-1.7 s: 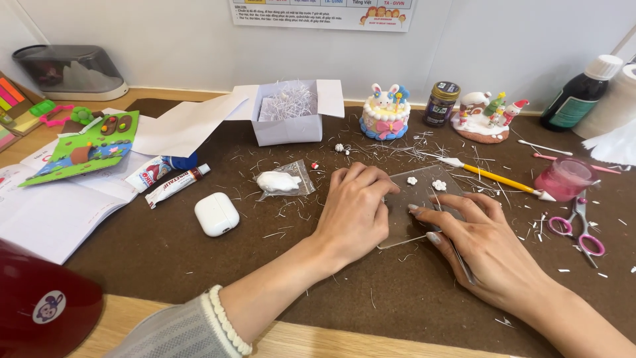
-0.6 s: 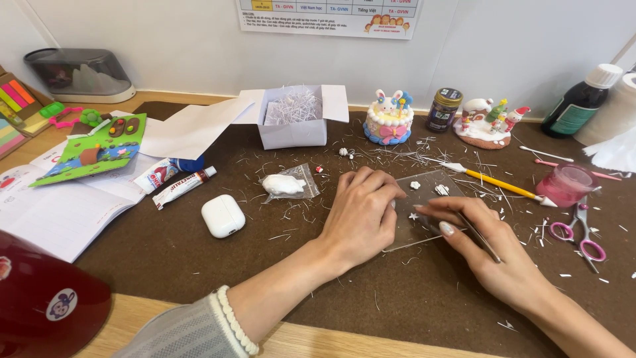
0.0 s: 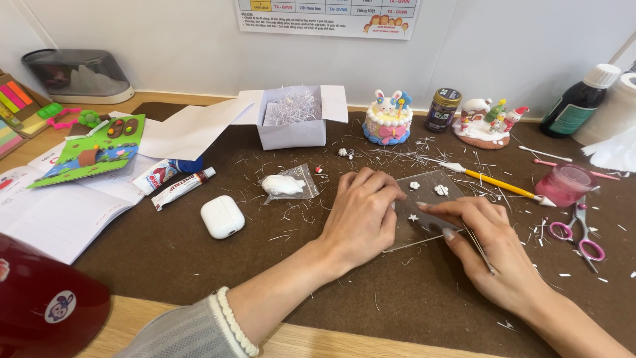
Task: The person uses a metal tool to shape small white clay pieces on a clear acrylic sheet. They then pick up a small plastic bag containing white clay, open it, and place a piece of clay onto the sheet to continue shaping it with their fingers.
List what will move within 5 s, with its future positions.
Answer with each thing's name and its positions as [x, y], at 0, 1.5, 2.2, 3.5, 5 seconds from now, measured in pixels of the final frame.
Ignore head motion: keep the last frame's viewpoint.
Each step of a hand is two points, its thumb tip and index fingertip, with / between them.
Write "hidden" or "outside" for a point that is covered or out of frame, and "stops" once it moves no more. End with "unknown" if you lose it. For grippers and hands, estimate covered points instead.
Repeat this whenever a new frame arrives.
metal tweezers: [475, 244] [466, 251] [459, 255] [449, 256] [466, 250]
right hand: [449, 233]/[428, 211] [441, 237]/[424, 215] [436, 239]/[417, 221] [429, 243]/[417, 223] [442, 234]/[424, 218]

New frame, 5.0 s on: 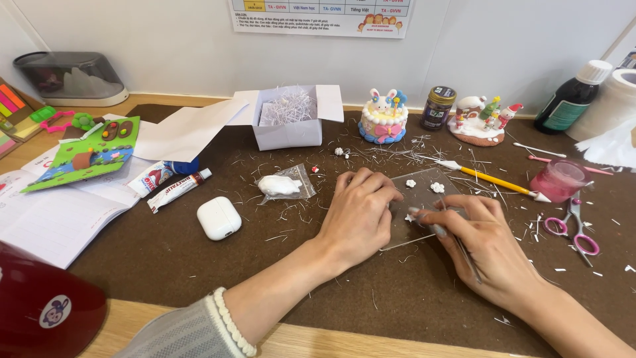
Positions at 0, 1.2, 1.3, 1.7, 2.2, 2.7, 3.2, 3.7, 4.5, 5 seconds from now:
metal tweezers: [462, 247] [462, 254] [466, 252] [492, 229] [527, 243] [539, 259] stops
yellow sculpting tool with white tips: [493, 179] [493, 179] [493, 179] [493, 179] [493, 179] [487, 177] [513, 133] [510, 160] [504, 208] [500, 208]
left hand: [384, 208]/[398, 201] [382, 208]/[398, 201] [382, 207]/[398, 201] [380, 207]/[397, 200] [378, 207]/[395, 198] [373, 213]/[385, 199] [395, 230]/[407, 210] [399, 228]/[407, 213] [399, 231]/[409, 220] [401, 231]/[404, 214]
right hand: [438, 231]/[420, 216] [433, 235]/[420, 223] [440, 232]/[422, 221] [470, 209]/[451, 192] [546, 240]/[513, 243] [509, 177]/[486, 163] [515, 151]/[489, 114] unknown

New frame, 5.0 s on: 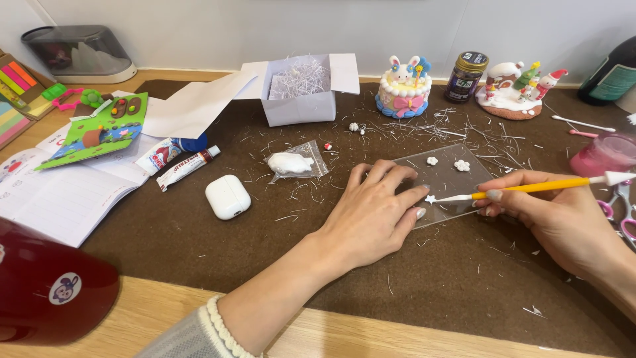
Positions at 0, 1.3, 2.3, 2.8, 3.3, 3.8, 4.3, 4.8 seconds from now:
yellow sculpting tool with white tips: [537, 187] [543, 184] [598, 165] outside outside stops
left hand: [420, 211]/[424, 193] [420, 211]/[427, 195] [419, 209]/[427, 183] [426, 203]/[431, 176] [401, 187]/[412, 168] [397, 179]/[405, 169] [406, 178]/[413, 171] [406, 183]/[414, 178]
right hand: [494, 192]/[483, 191] [500, 194]/[490, 186] [540, 163]/[530, 158] [630, 225]/[592, 190] [488, 190]/[476, 185] [440, 191]/[438, 191] [450, 185]/[445, 184] [446, 192]/[442, 190]

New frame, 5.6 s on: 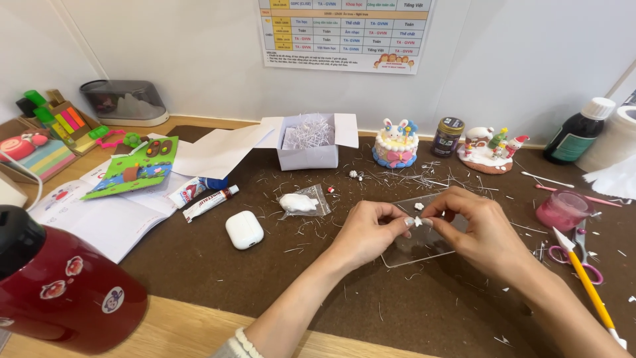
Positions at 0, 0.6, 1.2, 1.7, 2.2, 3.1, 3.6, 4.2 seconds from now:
left hand: [409, 219]/[410, 231] [412, 220]/[410, 233] [413, 220]/[413, 226] [418, 224]/[418, 218] [419, 212]/[417, 216] [397, 189]/[395, 188] [388, 174]/[384, 180] [391, 172]/[390, 182]
right hand: [431, 221]/[425, 219] [433, 218]/[425, 209] [427, 225]/[421, 223] [423, 230]/[427, 229] [420, 218]/[413, 213] [441, 202]/[436, 181] [467, 190]/[456, 176] [469, 190]/[457, 179]

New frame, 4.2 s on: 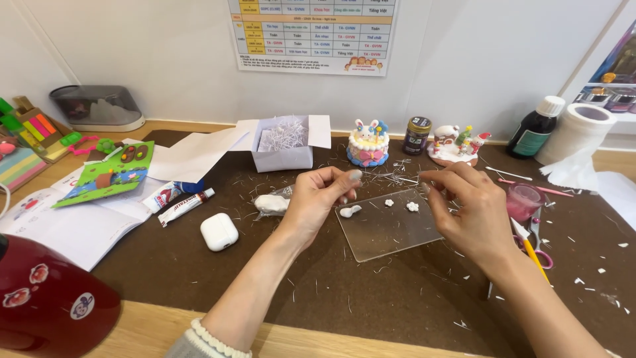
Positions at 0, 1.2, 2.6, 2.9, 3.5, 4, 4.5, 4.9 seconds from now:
left hand: [357, 173]/[358, 182] [356, 168]/[359, 193] [376, 205]/[375, 205] [367, 199]/[367, 209] [356, 214]/[356, 218] [359, 205]/[352, 225] [381, 225]/[381, 222] [386, 232]/[386, 226]
right hand: [431, 188]/[420, 178] [428, 192]/[418, 184] [422, 198]/[412, 192] [418, 202]/[410, 196] [409, 210]/[399, 201] [405, 212]/[395, 200] [407, 212]/[397, 204] [404, 215]/[397, 208]

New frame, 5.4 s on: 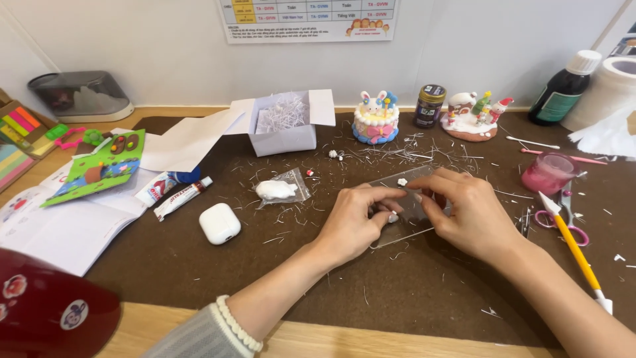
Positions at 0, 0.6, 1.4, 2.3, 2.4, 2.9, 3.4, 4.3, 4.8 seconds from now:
white clay lump: hidden hidden hidden [365, 186] [365, 186] [364, 184] [396, 198] [358, 155] [304, 136]
left hand: [393, 216]/[405, 196] [407, 211]/[416, 200] [402, 211]/[417, 189] [376, 229]/[385, 211] [377, 229]/[386, 211] [365, 193]/[369, 172] [393, 198]/[397, 202] [360, 153]/[360, 162] [298, 149]/[297, 142]
right hand: [420, 198]/[410, 190] [419, 199]/[409, 189] [430, 215]/[421, 205] [413, 227]/[406, 216] [412, 227]/[403, 214] [410, 222]/[401, 210] [413, 215]/[407, 198] [445, 185]/[442, 180] [420, 197]/[401, 189]

